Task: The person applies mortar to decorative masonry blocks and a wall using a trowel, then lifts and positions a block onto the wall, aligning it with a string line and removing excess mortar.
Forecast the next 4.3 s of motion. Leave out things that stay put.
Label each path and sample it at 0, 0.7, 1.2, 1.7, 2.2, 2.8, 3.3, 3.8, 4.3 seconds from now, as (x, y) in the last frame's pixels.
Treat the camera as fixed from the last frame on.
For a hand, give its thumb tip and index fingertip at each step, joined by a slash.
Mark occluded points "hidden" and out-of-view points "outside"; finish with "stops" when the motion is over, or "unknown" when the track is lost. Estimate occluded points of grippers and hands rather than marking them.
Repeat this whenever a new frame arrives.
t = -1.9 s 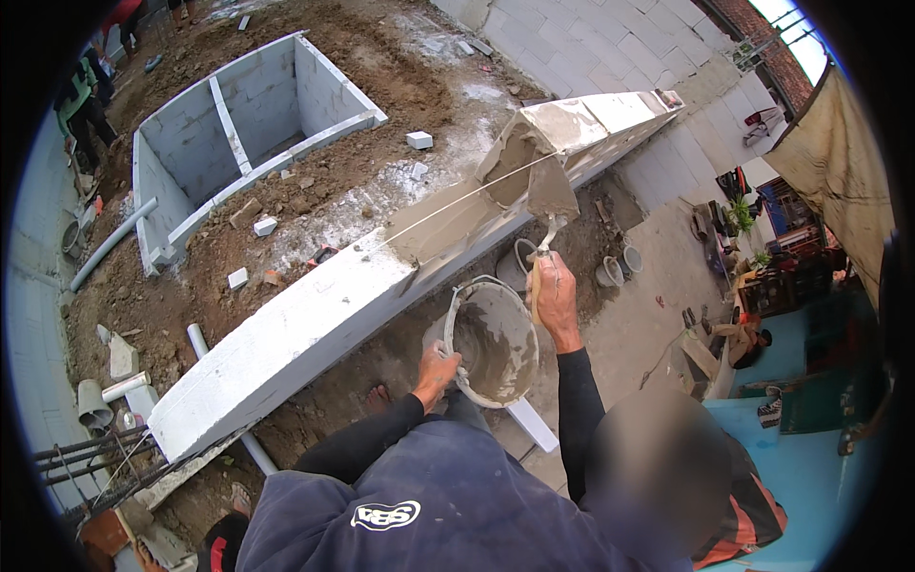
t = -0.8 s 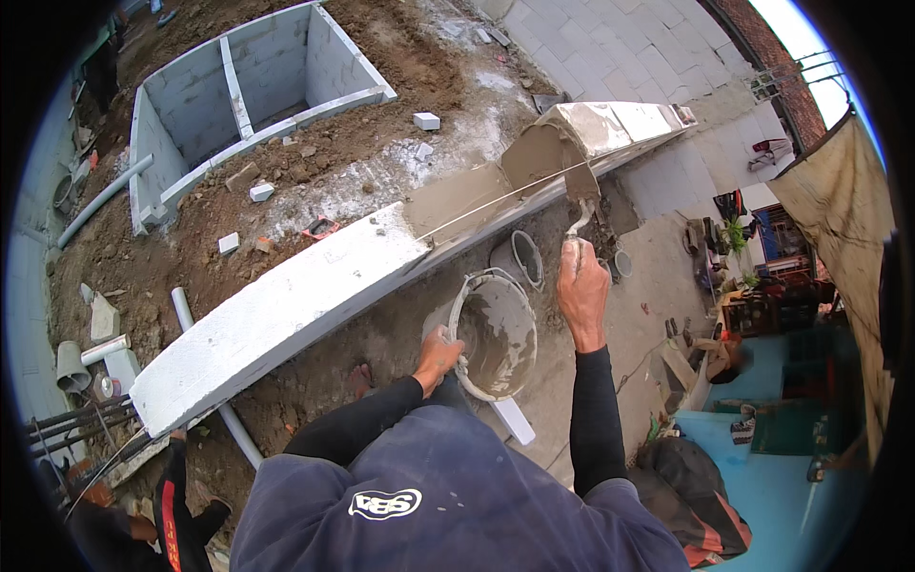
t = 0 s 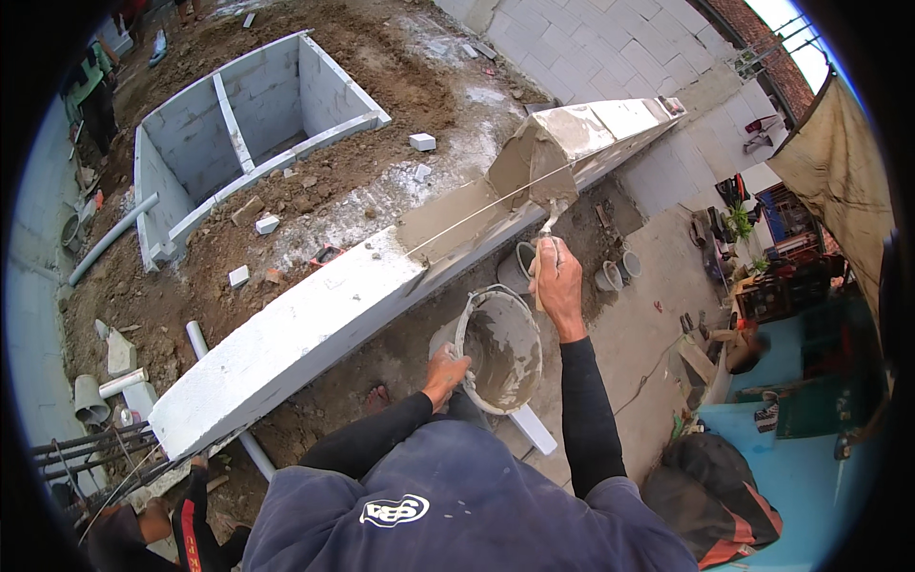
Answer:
metal trowel with wooden handle: (553, 214) (552, 238) (521, 222) (528, 198) (552, 260) (570, 317) (478, 381) (461, 329) (460, 332)
mortar-stained bucket: (499, 349) (499, 353) (496, 354) (493, 351) (485, 352) (497, 345) (479, 341) (466, 306) (471, 311)
left hand: (468, 361)/(460, 357) (466, 360)/(458, 360) (462, 364)/(456, 363) (458, 360)/(452, 358) (447, 361)/(442, 357) (456, 352)/(450, 351) (425, 341)/(422, 346) (419, 315)/(414, 319) (376, 382)/(358, 375)
right hand: (543, 243)/(533, 256) (548, 271)/(559, 276) (515, 250)/(529, 258) (522, 224)/(533, 237) (545, 290)/(542, 288) (562, 344)/(563, 341) (485, 383)/(476, 397) (460, 329)/(452, 341) (462, 389)/(459, 398)

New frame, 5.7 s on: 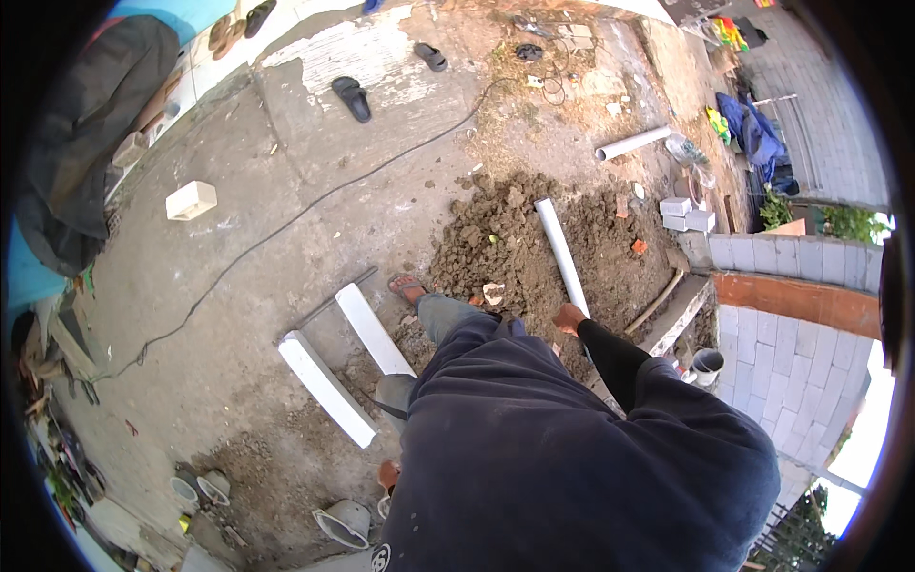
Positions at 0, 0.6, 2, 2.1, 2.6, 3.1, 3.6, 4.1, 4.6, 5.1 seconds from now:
cream decorative masonry block: (190, 202) (190, 202) (190, 202) (190, 202) (198, 189) (197, 162) (227, 147) (342, 179) (462, 103) (508, 170)
left hand: (369, 455)/(363, 453) (210, 250)/(205, 246) (153, 192)/(153, 186) (164, 204)/(160, 187) (191, 207)/(196, 176) (191, 161)/(184, 154) (189, 130)/(214, 132) (347, 94)/(365, 140) (484, 120)/(483, 176) (568, 170)/(547, 219)
right hand: (558, 337)/(557, 331) (468, 369)/(476, 373) (269, 417)/(295, 422) (275, 422)/(309, 429) (293, 448)/(316, 452) (251, 254)/(261, 270) (284, 168)/(265, 170) (315, 203)/(378, 241) (399, 96)/(481, 112) (523, 249)/(505, 249)

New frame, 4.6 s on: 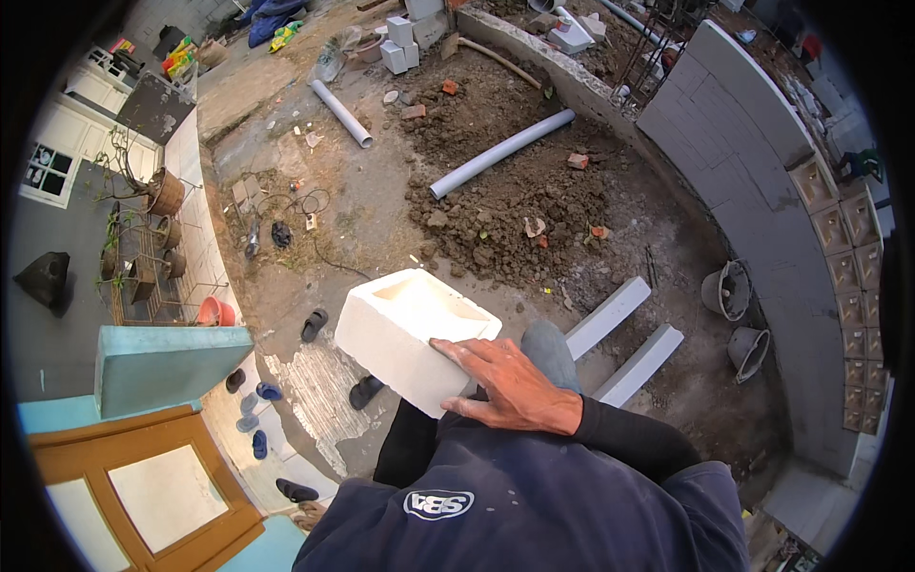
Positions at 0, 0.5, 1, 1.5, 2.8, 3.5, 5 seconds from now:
cream decorative masonry block: (415, 340) (457, 273) (618, 202) (699, 209) (712, 94) (738, 132) (730, 125)
left hand: (414, 308)/(462, 291) (442, 223)/(488, 225) (624, 171)/(642, 198) (695, 210)/(693, 239) (704, 89)/(681, 63) (727, 126)/(707, 107) (719, 124)/(700, 107)
right hand: (450, 408)/(441, 339) (525, 246)/(517, 251) (627, 230)/(617, 197) (721, 208)/(712, 179) (737, 121)/(733, 126) (760, 156)/(757, 164) (756, 143)/(755, 152)

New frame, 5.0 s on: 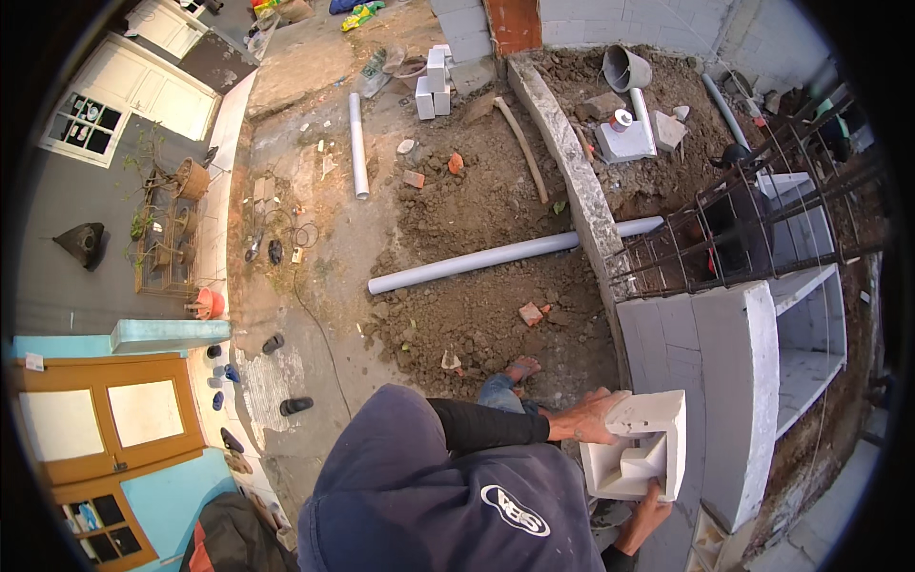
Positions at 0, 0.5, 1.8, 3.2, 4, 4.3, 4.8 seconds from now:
cream decorative masonry block: (636, 445) (632, 454) (620, 444) (622, 456) (622, 439) (625, 474) (673, 532)
left hand: (611, 443)/(628, 393) (602, 451)/(614, 403) (598, 447)/(600, 399) (593, 447)/(606, 404) (594, 426)/(611, 386) (609, 453)/(636, 421) (659, 515)/(686, 481)
right hand: (655, 480)/(659, 474) (652, 488)/(657, 484) (644, 466)/(655, 457) (637, 489)/(643, 485) (636, 477)/(643, 475) (627, 512)/(632, 510) (670, 571)/(671, 571)

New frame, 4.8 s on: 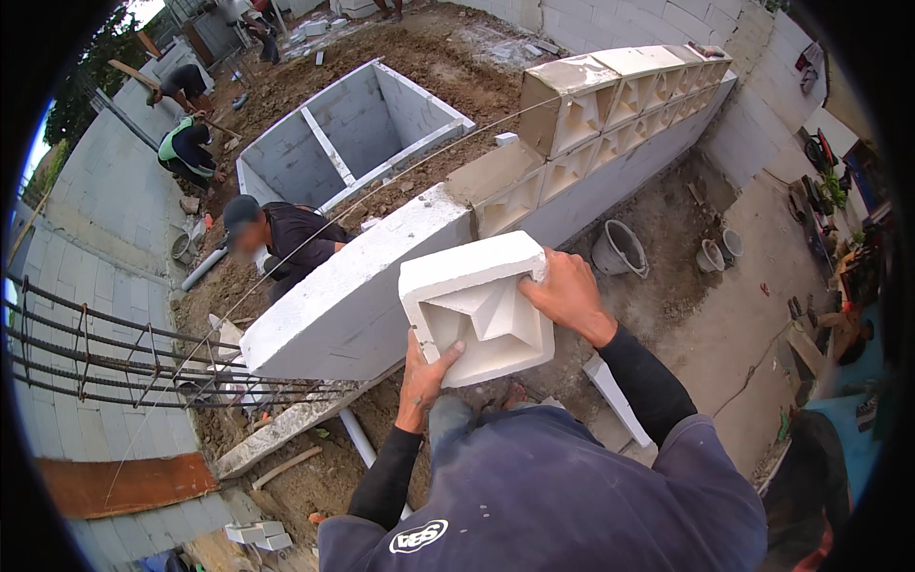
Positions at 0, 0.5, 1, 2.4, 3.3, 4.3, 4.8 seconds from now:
cream decorative masonry block: (476, 309) (469, 228) (449, 167) (490, 142) (490, 149) (492, 156) (496, 159)
left hand: (459, 346)/(429, 316) (442, 264)/(437, 256) (434, 228)/(403, 188) (488, 218)/(437, 168) (477, 218)/(461, 190) (481, 231)/(464, 185) (480, 232)/(459, 181)
right hand: (523, 277)/(530, 264) (505, 184)/(518, 185) (500, 135)/(511, 130) (540, 131)/(573, 126) (545, 159)/(564, 144) (546, 165)/(562, 153) (607, 36)/(605, 65)

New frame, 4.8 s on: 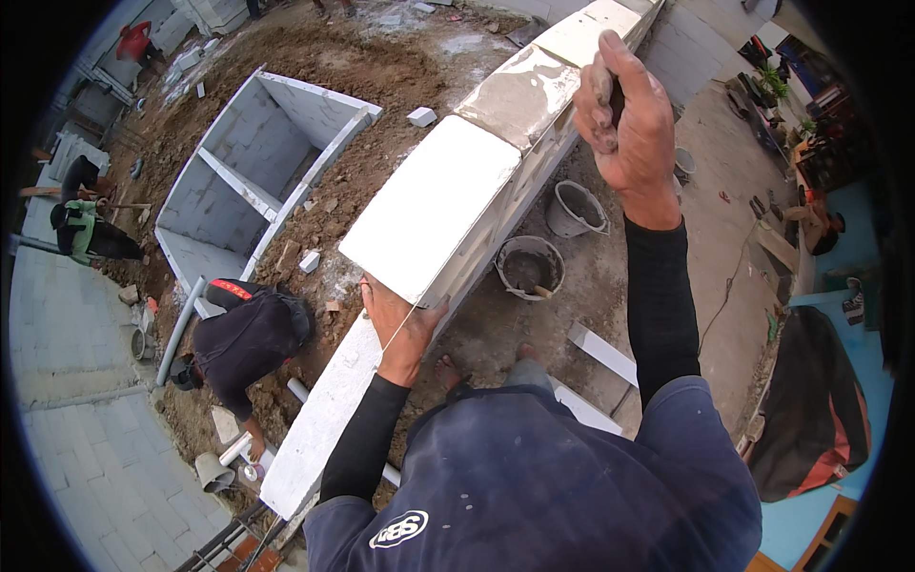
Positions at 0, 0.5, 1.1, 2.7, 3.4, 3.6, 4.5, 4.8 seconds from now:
cream decorative masonry block: (433, 212) (431, 223) (425, 221) (381, 215) (423, 210) (422, 218) (429, 241) (417, 245)
left hand: (440, 306)/(398, 260) (446, 299)/(402, 254) (436, 297)/(413, 268) (412, 319)/(381, 284) (431, 315)/(381, 258) (438, 326)/(404, 278) (431, 323)/(396, 292) (430, 324)/(400, 288)
right hand: (594, 51)/(590, 101) (378, 111)/(420, 143) (376, 111)/(414, 139) (559, 440)/(557, 445) (570, 442)/(568, 441) (579, 442)/(576, 442) (652, 209)/(642, 235) (426, 79)/(469, 138)

